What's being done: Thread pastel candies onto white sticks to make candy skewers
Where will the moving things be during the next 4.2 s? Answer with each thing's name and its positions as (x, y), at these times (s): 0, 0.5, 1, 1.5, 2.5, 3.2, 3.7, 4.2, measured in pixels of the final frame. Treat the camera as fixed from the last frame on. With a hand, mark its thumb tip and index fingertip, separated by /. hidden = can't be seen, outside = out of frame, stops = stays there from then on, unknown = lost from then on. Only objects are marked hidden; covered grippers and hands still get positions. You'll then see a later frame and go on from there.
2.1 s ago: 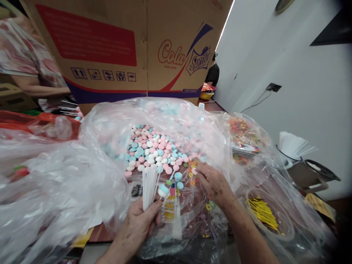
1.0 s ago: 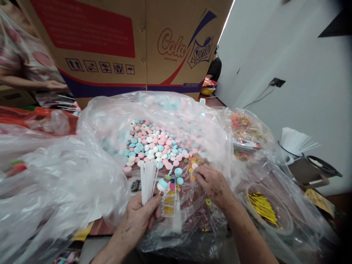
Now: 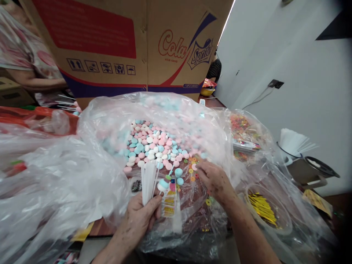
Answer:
bundle of white sticks: (148, 182) (149, 182) (156, 184) (157, 183) (153, 181) (152, 182) (152, 182) (159, 185)
white stick with candies: (166, 182) (167, 181) (171, 180) (170, 180) (166, 183) (167, 181) (168, 180) (173, 185)
blue pastel candy: (179, 172) (178, 173) (184, 164) (179, 165) (170, 176) (171, 174) (172, 174) (177, 179)
left hand: (163, 194)/(161, 205) (163, 194)/(159, 211) (166, 197)/(163, 207) (164, 196)/(164, 203) (162, 194)/(160, 202) (166, 195)/(162, 198) (167, 195)/(160, 208) (167, 198)/(163, 210)
right hand: (199, 169)/(195, 172) (180, 176)/(175, 174) (186, 164)/(187, 162) (181, 165)/(176, 158) (179, 178)/(169, 166) (198, 173)/(198, 178) (195, 179)/(194, 184) (192, 176)/(190, 170)

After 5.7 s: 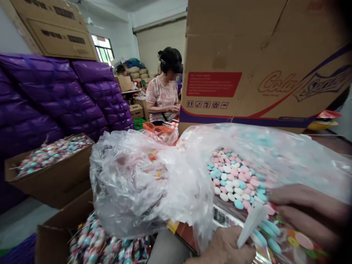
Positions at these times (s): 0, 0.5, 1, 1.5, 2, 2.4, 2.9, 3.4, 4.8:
bundle of white sticks: (251, 222) (254, 225) (242, 220) (239, 219) (239, 219) (241, 220) (242, 219) (240, 219) (243, 224)
left hand: (254, 256)/(256, 258) (252, 253)/(256, 256) (258, 248)/(252, 260) (255, 248)/(247, 258) (257, 248)/(249, 260) (258, 247)/(249, 261) (268, 251)/(254, 261) (262, 249)/(250, 263) (253, 248)/(251, 261)

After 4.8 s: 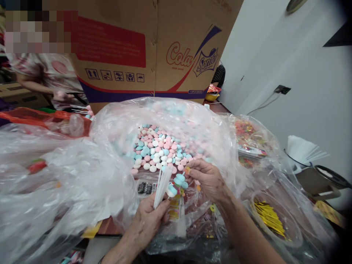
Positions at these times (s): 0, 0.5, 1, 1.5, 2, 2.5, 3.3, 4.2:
small blue and pink candy: (185, 185) (185, 185) (185, 185) (185, 185) (185, 185) (187, 181) (191, 175) (185, 173)
orange candy ring: (188, 171) (183, 175) (178, 177) (179, 174) (179, 174) (179, 173) (182, 174) (182, 177)
right hand: (187, 170)/(187, 168) (184, 177)/(179, 174) (185, 178)/(176, 170) (198, 177)/(191, 176) (195, 181)/(191, 184) (186, 184)/(181, 186) (190, 174)/(186, 170) (186, 172)/(182, 165)

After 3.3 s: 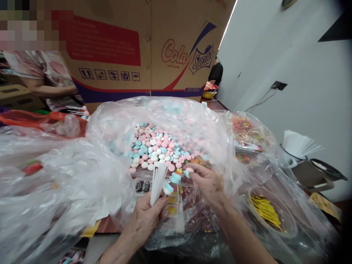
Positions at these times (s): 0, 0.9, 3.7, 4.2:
white stick with candies: (172, 183) (173, 183) hidden (278, 188)
blue pastel candy: (175, 178) (176, 179) hidden (277, 187)
small blue and pink candy: (188, 172) (182, 170) hidden (272, 180)
left hand: (166, 196)/(165, 205) (167, 197)/(167, 205) (170, 195)/(168, 197) (171, 194)/(162, 217)

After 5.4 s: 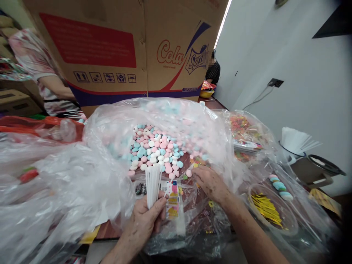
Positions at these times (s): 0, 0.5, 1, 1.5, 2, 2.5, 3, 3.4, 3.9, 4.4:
single white stick: (168, 188) (168, 188) (169, 187) (169, 186) (171, 186) (173, 184) (173, 184) (174, 184) (174, 183) hidden
blue and pink pastel candy: hidden hidden hidden hidden (182, 160) (185, 161) (182, 165) (182, 165) (182, 166) (179, 170)
right hand: (196, 173)/(192, 177) (191, 172)/(188, 174) (186, 166)/(179, 165) (186, 158)/(181, 156) (182, 162)/(180, 164) (183, 160)/(181, 160) (182, 163)/(179, 160) (182, 164)/(179, 159) (183, 165)/(178, 160) (183, 173)/(174, 165)

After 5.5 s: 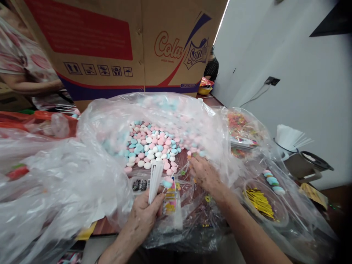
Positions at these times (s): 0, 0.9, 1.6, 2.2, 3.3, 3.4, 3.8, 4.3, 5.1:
green candy ring: hidden (184, 164) (176, 169) (170, 173) (170, 175) (170, 175) (171, 175) (173, 176) (175, 177)
pink pastel candy: hidden hidden hidden hidden (185, 172) (185, 172) (185, 169) (184, 169) (183, 164)
right hand: (194, 167)/(189, 167) (185, 163)/(182, 159) (177, 185)/(163, 174) (179, 168)/(174, 171) (189, 173)/(181, 175) (189, 172)/(181, 174) (186, 169)/(182, 172) (185, 168)/(183, 172) (183, 162)/(182, 158)

